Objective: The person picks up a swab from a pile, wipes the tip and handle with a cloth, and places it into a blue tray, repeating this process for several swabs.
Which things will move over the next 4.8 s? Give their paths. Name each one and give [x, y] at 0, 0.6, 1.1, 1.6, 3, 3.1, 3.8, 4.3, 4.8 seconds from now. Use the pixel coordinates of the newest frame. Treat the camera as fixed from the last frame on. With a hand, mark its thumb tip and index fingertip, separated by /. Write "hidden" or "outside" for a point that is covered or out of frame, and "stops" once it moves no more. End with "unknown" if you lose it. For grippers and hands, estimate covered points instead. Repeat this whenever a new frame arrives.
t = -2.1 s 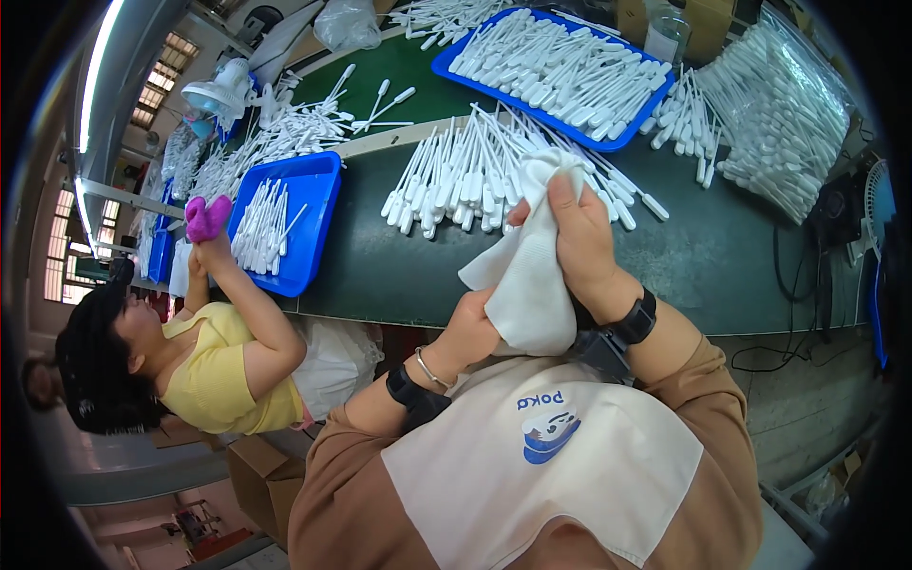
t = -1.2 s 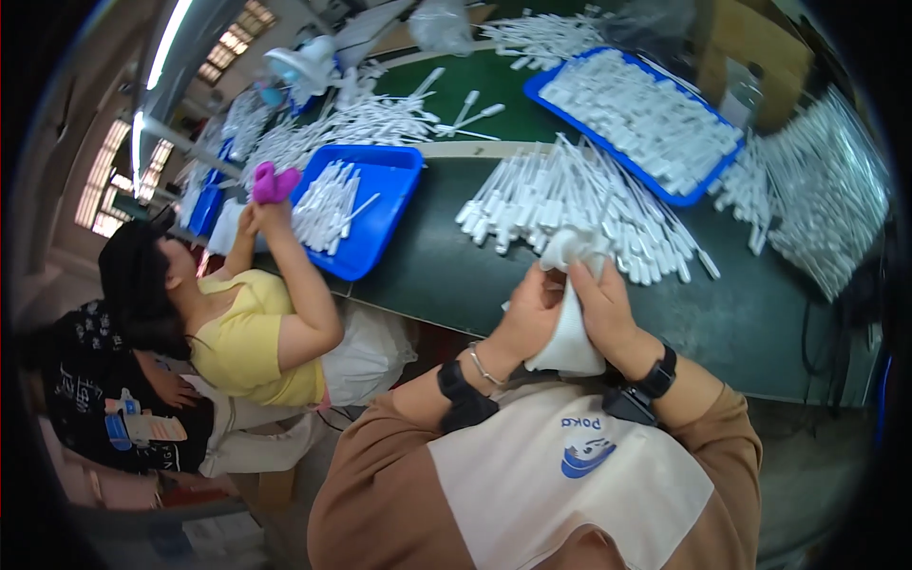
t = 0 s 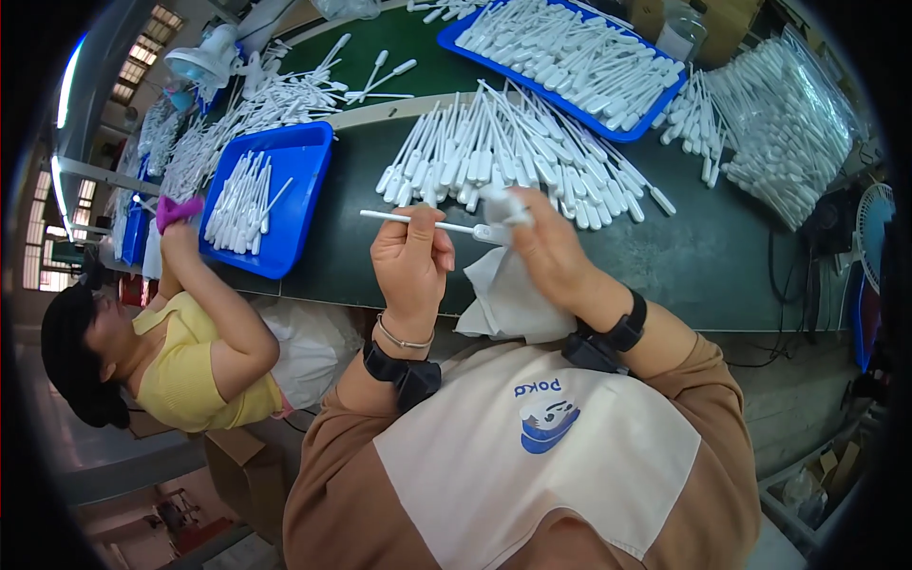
white cloth: [510, 285] [499, 299] [497, 298] [513, 296] [531, 312] [533, 305] [520, 288] [535, 278] [531, 271]
white plastic swab: [435, 225] [418, 221] [426, 223] [456, 215] [507, 110] hidden hidden hidden hidden
white plastic swab: [388, 77] [388, 77] [388, 77] [388, 77] [388, 77] [388, 77] [384, 55] [515, 206] [475, 206]
left hand: [420, 213]/[437, 219] [408, 204]/[417, 219] [425, 210]/[427, 223] [437, 201]/[451, 207] [537, 106]/[531, 123] [465, 80]/[462, 90] [394, 58]/[391, 47] [484, 230]/[483, 218] [476, 253]/[483, 254]
right hand: [513, 221]/[499, 204] [481, 254]/[483, 225] [483, 252]/[481, 223] [495, 224]/[485, 225] [478, 242]/[485, 247] [487, 243]/[494, 238] [487, 258]/[491, 242] [525, 210]/[522, 189] [528, 217]/[521, 183]

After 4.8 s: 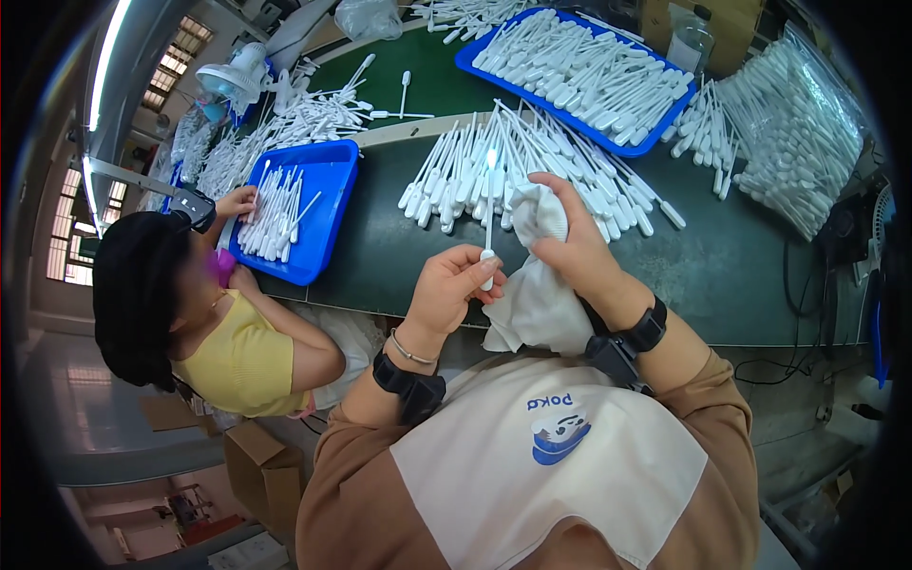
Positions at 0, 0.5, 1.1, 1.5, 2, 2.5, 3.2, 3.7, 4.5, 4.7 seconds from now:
white cloth: [539, 282] [542, 269] [520, 293] [542, 267] [552, 251] [530, 256] [544, 253] [519, 282] [525, 284] [526, 278]
white plastic swab: [490, 221] [485, 226] [493, 246] [498, 239] [505, 229] hidden hidden hidden [456, 227] [452, 229]
left hand: [489, 265]/[496, 266] [489, 257]/[499, 260] [503, 253]/[508, 250] [525, 269]/[527, 266] [503, 270]/[514, 269] [527, 271]/[538, 268] [513, 273]/[530, 286] [504, 253]/[523, 263] [445, 218]/[458, 220] [434, 223]/[451, 221]
right hand: [536, 231]/[530, 199] [551, 190]/[539, 206] [521, 234]/[510, 238] [529, 217]/[521, 216] [576, 165]/[549, 164] [540, 206]/[519, 208] [569, 192]/[540, 189] [520, 236]/[504, 239] [526, 232]/[513, 230] [546, 205]/[524, 213]

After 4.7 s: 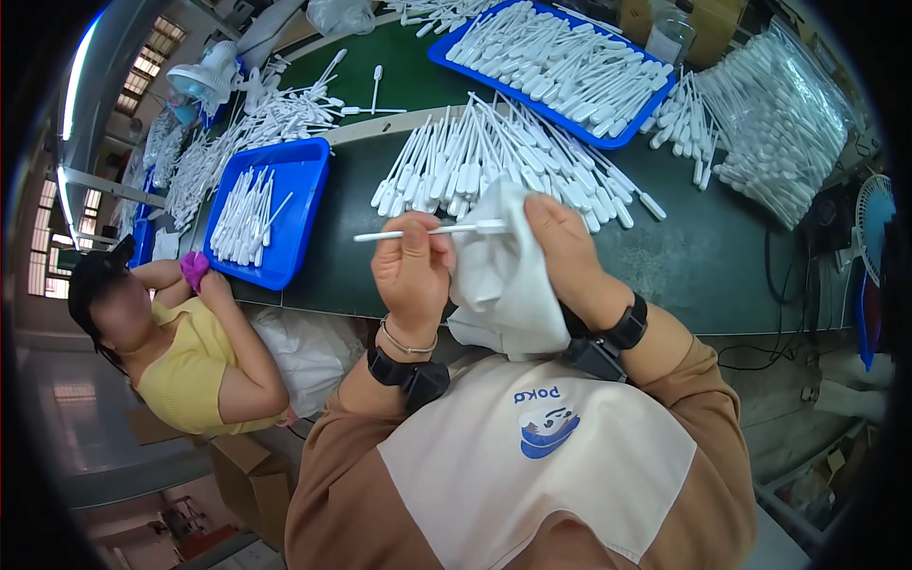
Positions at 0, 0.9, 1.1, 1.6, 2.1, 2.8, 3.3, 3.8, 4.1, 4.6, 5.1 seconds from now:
white cloth: [507, 278] [501, 276] [502, 282] [496, 303] [499, 289] [504, 316] [504, 320] [464, 303] [508, 299] [517, 302] [515, 269]
white plastic swab: [430, 231] [416, 234] [428, 240] [430, 242] [412, 240] [493, 97] hidden hidden hidden hidden hidden
white plastic swab: [376, 88] [376, 88] [376, 88] [376, 88] [376, 88] [376, 88] [376, 88] [379, 69] [380, 60] [411, 115] [463, 212]
left hand: [411, 224]/[429, 221] [401, 232]/[416, 226] [421, 236]/[433, 233] [440, 233]/[443, 245] [402, 233]/[419, 239] [504, 98]/[500, 116] [446, 78]/[444, 87] [338, 81]/[337, 72] [352, 43]/[358, 36] [470, 252]/[474, 251] [466, 256]/[472, 257]
right hand: [527, 202]/[504, 210] [500, 235]/[485, 230] [500, 241]/[491, 239] [477, 273]/[486, 253] [486, 260]/[480, 244] [483, 269]/[488, 274] [482, 293]/[484, 290] [454, 274]/[460, 269] [469, 250]/[473, 246] [490, 227]/[487, 207] [521, 200]/[509, 187]

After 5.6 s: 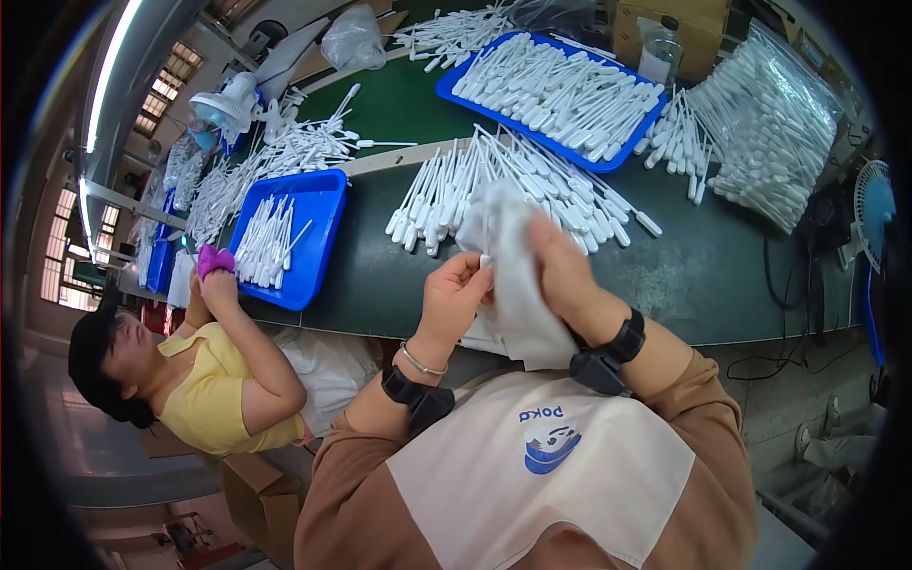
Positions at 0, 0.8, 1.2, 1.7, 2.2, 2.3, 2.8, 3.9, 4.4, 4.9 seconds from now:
white cloth: [510, 278] [490, 292] [501, 284] [494, 300] [496, 305] [498, 304] [489, 311] [488, 308] [494, 322] [492, 313]
white plastic swab: [484, 245] hidden hidden [447, 274] [406, 270] [404, 263] [429, 282] [408, 283] [431, 323] [428, 320]
left hand: [489, 270]/[493, 272] [488, 282]/[516, 272] [503, 311]/[516, 287] [444, 286]/[445, 256] [410, 267]/[422, 260] [386, 260]/[401, 253] [440, 279]/[450, 271] [404, 286]/[416, 277] [462, 319]/[468, 317] [453, 306]/[456, 299]
right hand: [520, 228]/[504, 218] [496, 271]/[474, 252] [511, 249]/[494, 234] [499, 272]/[488, 258] [504, 264]/[498, 262] [511, 260]/[498, 255] [485, 288]/[471, 273] [494, 289]/[480, 277] [485, 311]/[479, 294] [494, 266]/[475, 274]

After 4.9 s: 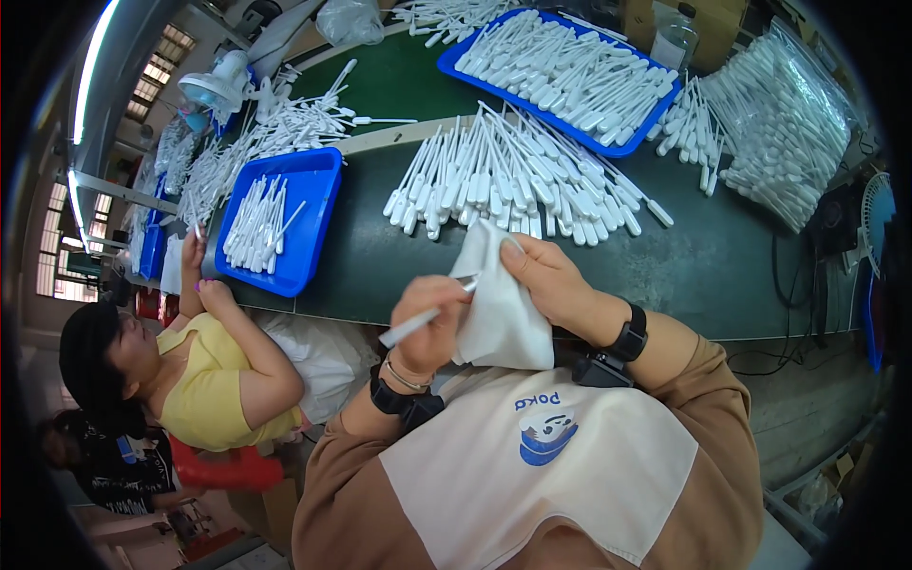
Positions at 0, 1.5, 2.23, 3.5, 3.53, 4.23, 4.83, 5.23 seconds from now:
white cloth: [499, 302] [483, 314] [500, 298] [538, 261] [540, 262] [525, 265] [506, 283] [497, 304]
white plastic swab: [383, 121] [384, 103] [398, 190] hidden hidden hidden hidden [446, 222]
left hand: [459, 296]/[462, 288] [361, 119]/[362, 122] [419, 226]/[439, 230] [536, 304]/[542, 296] [534, 303]/[540, 296] [504, 303]/[520, 296] [508, 260]/[514, 237] [456, 225]/[468, 228]
right hand: [503, 252]/[481, 261] [492, 282]/[490, 274] [506, 250]/[496, 248] [567, 193]/[544, 191] [580, 186]/[555, 182] [565, 199]/[537, 194] [540, 246]/[518, 229] [495, 270]/[481, 265]

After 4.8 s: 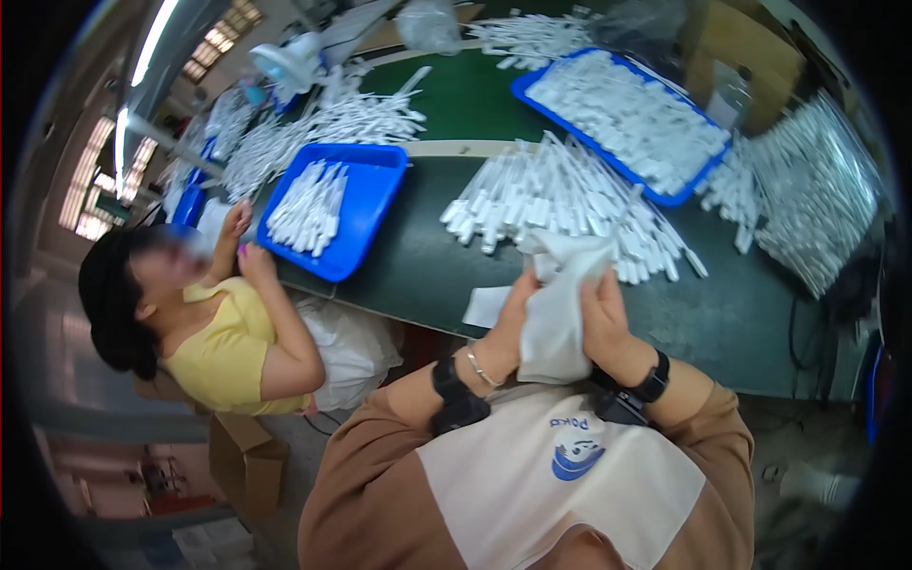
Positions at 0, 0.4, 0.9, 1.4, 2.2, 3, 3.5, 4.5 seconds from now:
white cloth: [553, 302] [542, 319] [546, 325] [548, 322] [539, 325] [597, 340] [653, 340] [749, 335]
white plastic swab: hidden [511, 233] [497, 288] [471, 258] [482, 261] [491, 173] hidden hidden
left hand: [559, 281]/[566, 262] [522, 240]/[531, 245] [495, 279]/[506, 281] [455, 251]/[466, 251] [489, 260]/[493, 261] [503, 174]/[478, 190] [533, 160]/[509, 159] [512, 191]/[512, 189]
right hand: [590, 272]/[572, 254] [547, 288]/[533, 282] [560, 279]/[544, 283] [557, 287]/[540, 278] [543, 291]/[532, 275] [621, 297]/[616, 289] unknown

